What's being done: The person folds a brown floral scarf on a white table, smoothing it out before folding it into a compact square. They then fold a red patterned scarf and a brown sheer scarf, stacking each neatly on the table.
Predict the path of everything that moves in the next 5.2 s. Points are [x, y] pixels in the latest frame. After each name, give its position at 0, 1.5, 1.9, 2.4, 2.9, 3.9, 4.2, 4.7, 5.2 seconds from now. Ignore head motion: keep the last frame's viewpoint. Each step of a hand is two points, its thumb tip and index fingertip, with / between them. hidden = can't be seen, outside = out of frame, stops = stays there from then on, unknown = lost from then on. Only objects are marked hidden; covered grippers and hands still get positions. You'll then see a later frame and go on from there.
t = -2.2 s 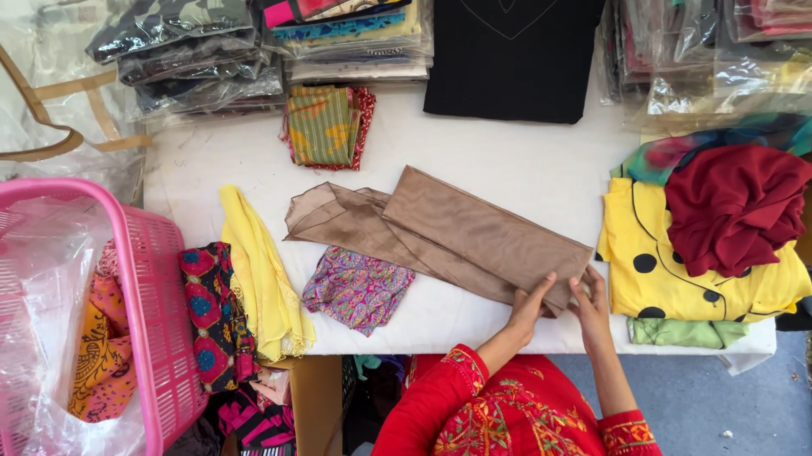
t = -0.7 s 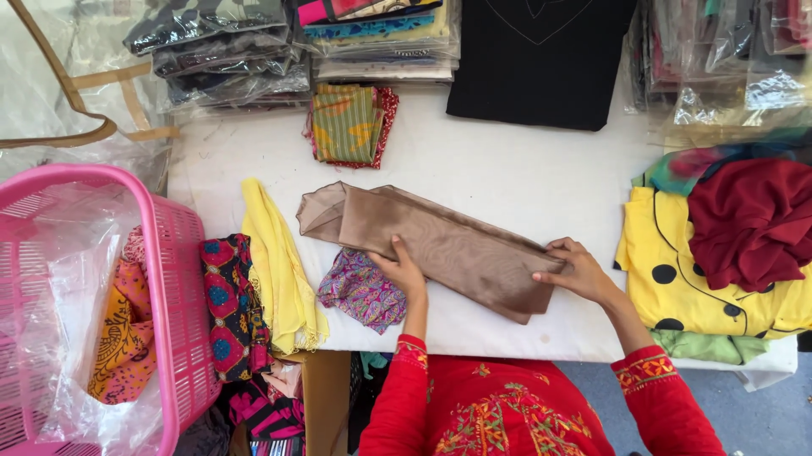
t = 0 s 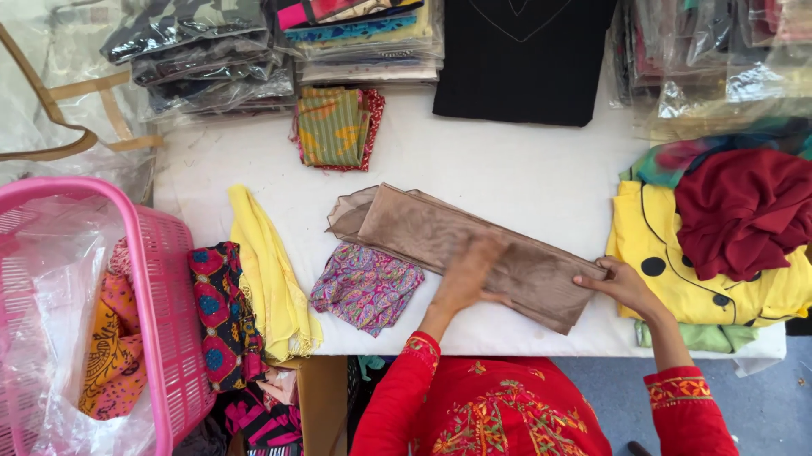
brown sheer scarf: [469, 251] [474, 241] [484, 245] [522, 257] [486, 249] [476, 242] [512, 234] [506, 254] [424, 221]
bundle of folded green striped and red patterned scarves: [336, 128] [336, 128] [336, 128] [336, 128] [336, 128] [336, 128] [336, 128] [337, 126] [349, 113]
left hand: [511, 303]/[504, 240] [531, 316]/[519, 285] [535, 315]/[533, 290] [531, 311]/[517, 270] [520, 300]/[504, 283] [498, 282]/[478, 245] [427, 238]/[415, 214] [349, 156]/[359, 127] [357, 152]/[352, 109]
right hand: [578, 282]/[592, 280] [599, 256]/[613, 225] [543, 252]/[563, 239] [571, 270]/[605, 248] [536, 251]/[535, 237] [490, 250]/[501, 243] [525, 240]/[534, 228] [523, 255]/[535, 245] [432, 214]/[435, 194]

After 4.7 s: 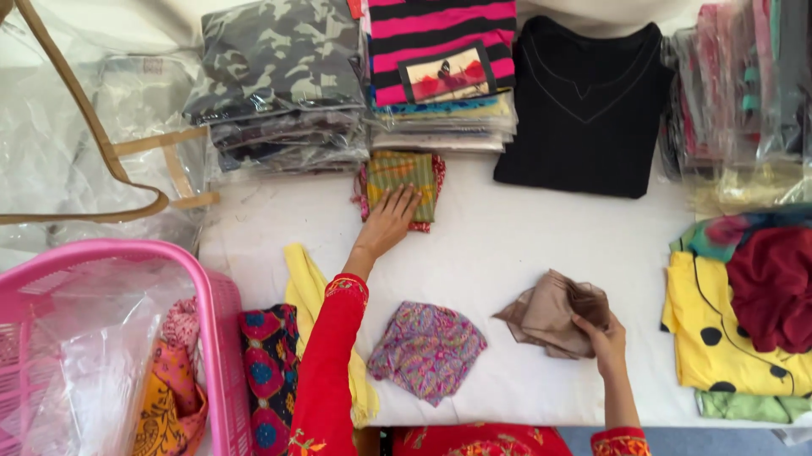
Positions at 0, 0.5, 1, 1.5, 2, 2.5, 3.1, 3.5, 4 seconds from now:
brown sheer scarf: [556, 314] [482, 284] hidden hidden hidden hidden hidden hidden hidden
bundle of folded green striped and red patterned scarves: [400, 189] [422, 181] [431, 187] [429, 190] [429, 197] [430, 190] [422, 193] stops
purple paisley scarf: [428, 351] [428, 351] [428, 351] [428, 351] [428, 351] [428, 351] [443, 357] [444, 346] [469, 357]
left hand: [402, 215]/[416, 187] [417, 214]/[418, 174] [434, 210]/[448, 189] [451, 242]/[446, 210] [432, 216]/[415, 178] [425, 212]/[406, 177] [423, 323]/[422, 307] [418, 309]/[420, 289] [452, 335]/[449, 320]
right hand: [576, 317]/[585, 306] [492, 278]/[490, 256] [474, 179]/[460, 178] [437, 202]/[436, 177] [431, 206]/[435, 179] [450, 217]/[457, 185] [472, 341]/[480, 330] [469, 316]/[474, 304] [455, 330]/[452, 307]

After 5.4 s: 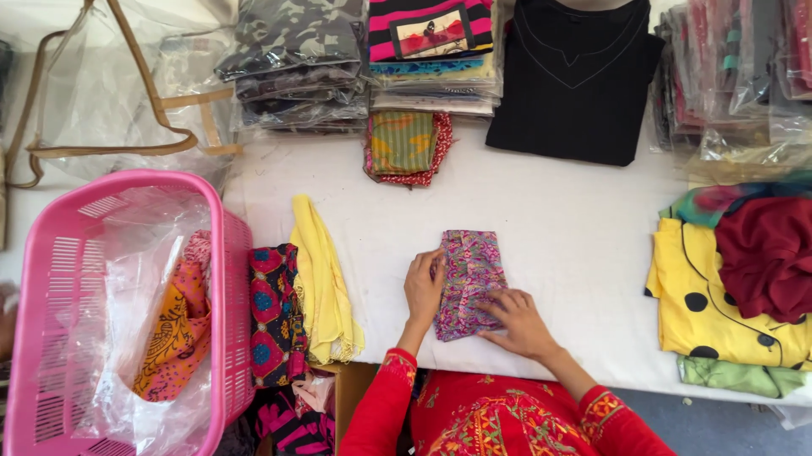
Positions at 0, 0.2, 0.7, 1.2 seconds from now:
left hand: [443, 262]/[441, 252] [434, 288]/[424, 280] [456, 331]/[438, 315] [446, 311]/[444, 301]
right hand: [482, 331]/[480, 304] [474, 331]/[473, 302] [498, 343]/[488, 326] [497, 328]/[492, 289]

